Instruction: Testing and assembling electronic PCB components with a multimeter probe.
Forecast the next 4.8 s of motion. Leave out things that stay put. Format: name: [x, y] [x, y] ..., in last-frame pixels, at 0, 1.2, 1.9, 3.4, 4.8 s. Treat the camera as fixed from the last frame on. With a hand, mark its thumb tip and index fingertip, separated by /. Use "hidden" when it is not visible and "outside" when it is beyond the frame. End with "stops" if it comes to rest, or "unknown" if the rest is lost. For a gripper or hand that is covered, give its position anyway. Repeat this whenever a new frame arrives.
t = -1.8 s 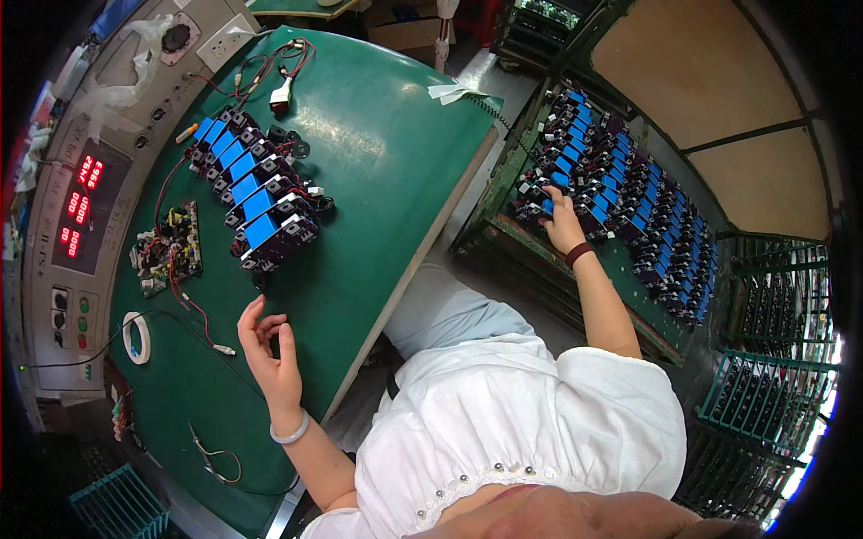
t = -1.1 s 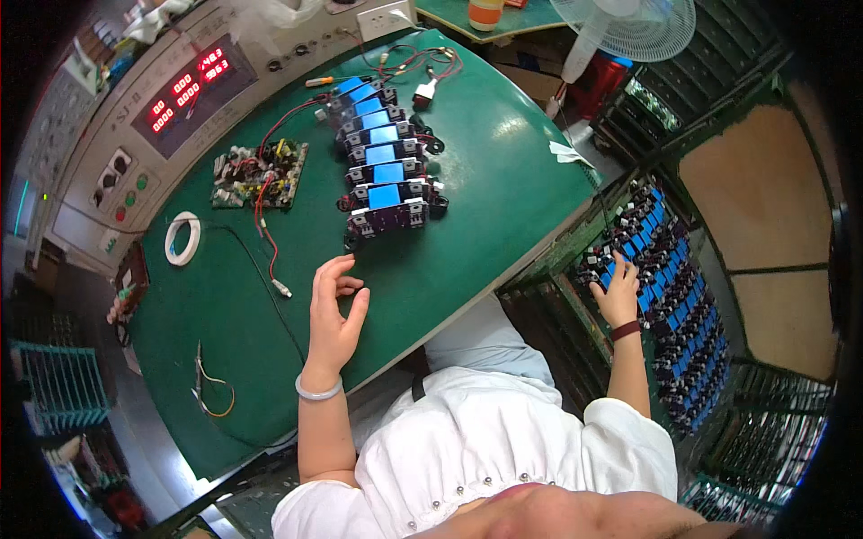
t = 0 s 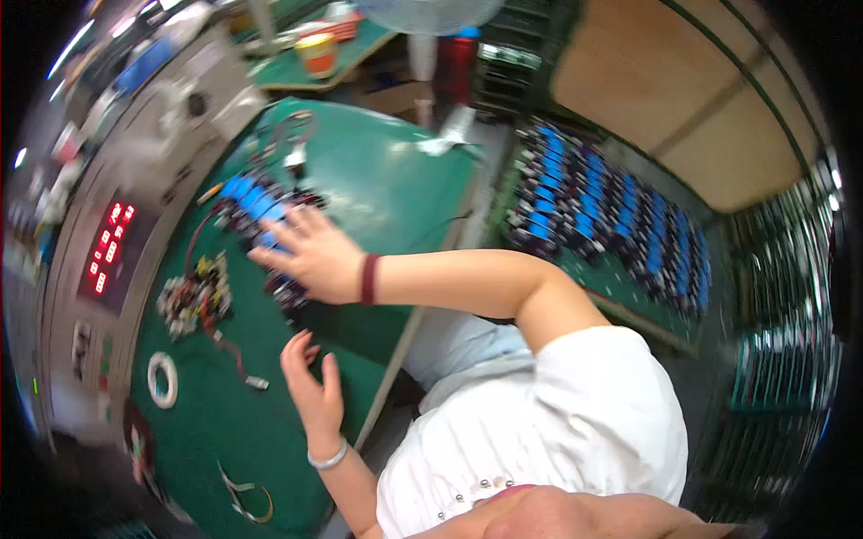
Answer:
bunch of blue-topped circuit modules: [287, 274] [301, 269] [316, 277] [574, 249] [603, 265]
right hand: [303, 287]/[256, 253] [317, 284]/[283, 262] [317, 297]/[299, 287] [567, 268]/[571, 243] [609, 275]/[616, 274]

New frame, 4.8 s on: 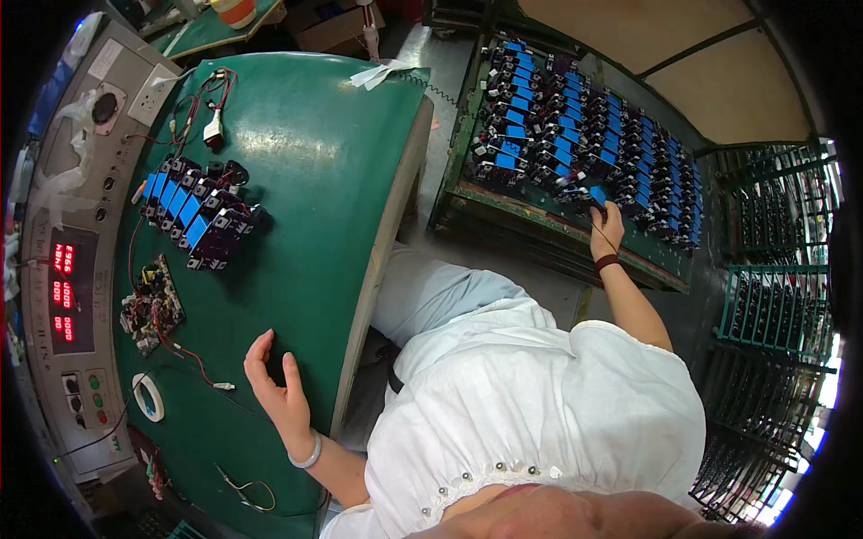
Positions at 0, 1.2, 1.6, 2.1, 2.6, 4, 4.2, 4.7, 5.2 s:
bunch of blue-topped circuit modules: [587, 198] [555, 190] stops
bunch of blue-topped circuit modules: [204, 220] [204, 220] [204, 220] [204, 220] [201, 226] [423, 277] [534, 284] [611, 214] [598, 194]
left hand: [287, 357]/[270, 336] [290, 356]/[273, 336] [291, 354]/[274, 334] [304, 347]/[284, 331] [302, 345]/[286, 330] [273, 350]/[265, 334] [271, 352]/[264, 335] stops
right hand: [593, 207]/[601, 206] [542, 204]/[580, 180] [543, 197]/[574, 176] [476, 238]/[469, 234] [251, 241]/[192, 229] [446, 316]/[356, 233] [540, 316]/[491, 256] [605, 236]/[606, 195] [589, 217]/[590, 175]

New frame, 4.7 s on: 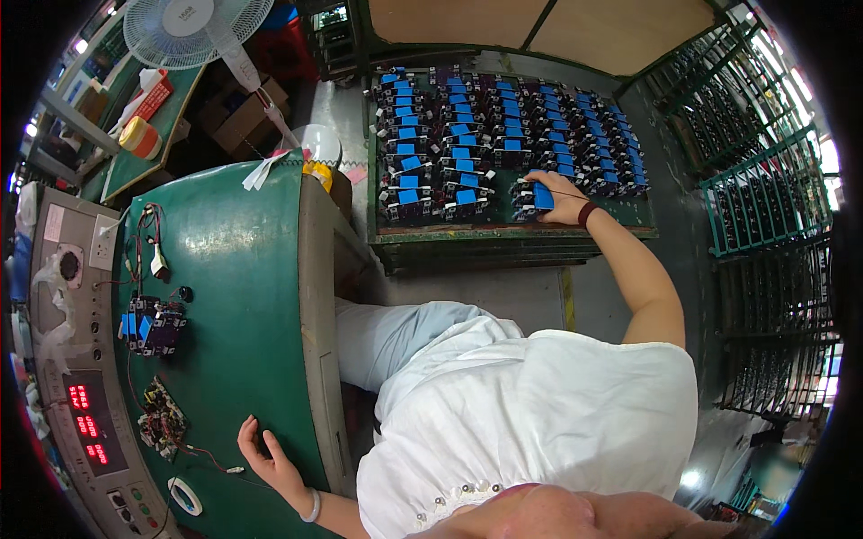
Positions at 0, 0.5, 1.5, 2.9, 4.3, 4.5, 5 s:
bunch of blue-topped circuit modules: [534, 198] [518, 184] [521, 179] hidden [518, 183] stops
bunch of blue-topped circuit modules: [151, 326] [151, 326] [151, 326] [153, 326] [245, 338] [402, 313] [568, 238]
left hand: [264, 435]/[254, 423] [263, 437]/[254, 426] [266, 438]/[257, 426] [283, 425]/[272, 418] [264, 436]/[258, 427] [261, 434]/[256, 424] [363, 359]/[364, 346]
right hand: [541, 220]/[526, 181] [522, 207]/[507, 167] [518, 203]/[514, 170] [192, 341]/[135, 345] [290, 366]/[206, 315] [441, 340]/[364, 287] [572, 261]/[559, 214]

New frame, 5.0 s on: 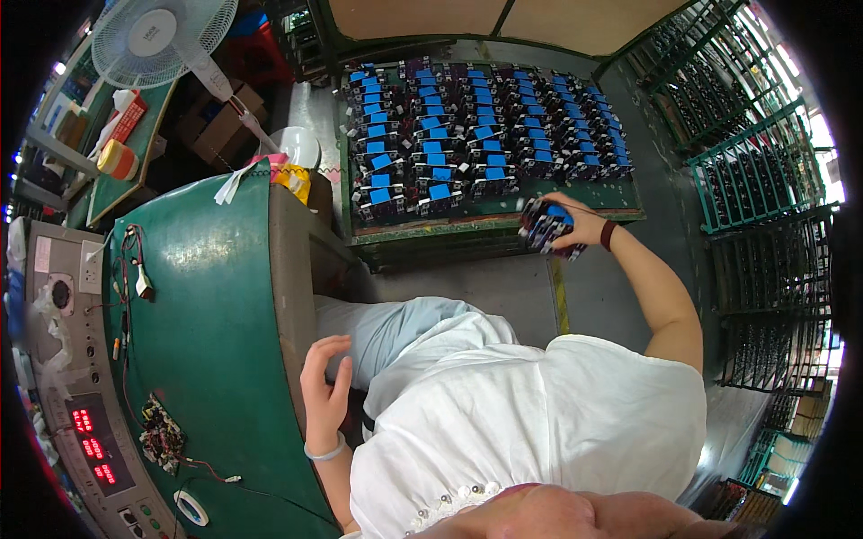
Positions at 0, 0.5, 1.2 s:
bunch of blue-topped circuit modules: [550, 225] [546, 202] [552, 201]
left hand: [345, 363]/[344, 350] [358, 348]/[359, 337] [385, 312]/[384, 301]
right hand: [555, 248]/[540, 201] [554, 221]/[540, 185] [558, 218]/[557, 193]

